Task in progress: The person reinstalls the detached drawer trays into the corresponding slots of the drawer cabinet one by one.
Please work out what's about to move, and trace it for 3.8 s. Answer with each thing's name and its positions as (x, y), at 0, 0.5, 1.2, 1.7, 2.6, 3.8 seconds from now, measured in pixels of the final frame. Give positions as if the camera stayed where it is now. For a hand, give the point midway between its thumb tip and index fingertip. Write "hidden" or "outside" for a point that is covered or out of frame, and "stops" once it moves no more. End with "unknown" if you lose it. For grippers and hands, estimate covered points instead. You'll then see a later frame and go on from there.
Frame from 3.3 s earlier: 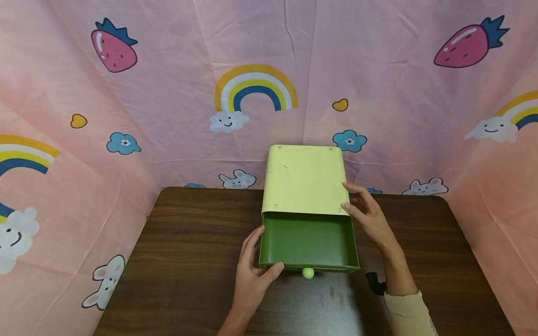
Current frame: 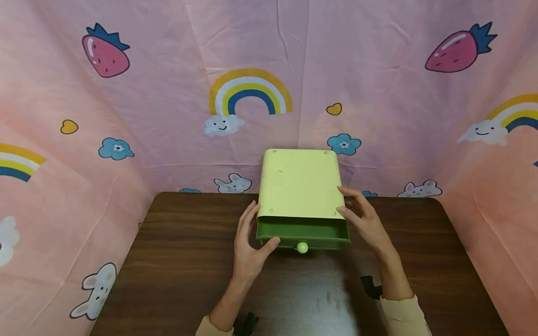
green drawer tray with round knob: (303, 233) (302, 231) (302, 227) (301, 224) stops
left hand: (260, 220) (260, 215) (260, 211) (261, 208) (262, 205) (246, 211)
right hand: (330, 197) (330, 196) (331, 196) (331, 196) (332, 197) (338, 205)

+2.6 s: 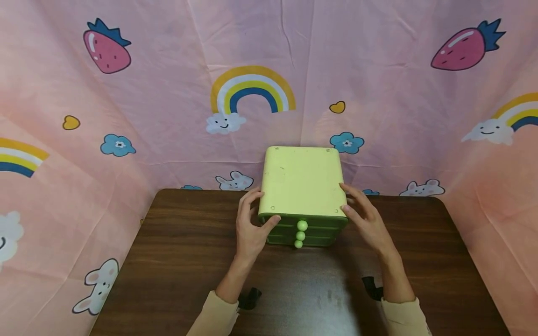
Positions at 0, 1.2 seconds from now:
left hand: (264, 203) (247, 210)

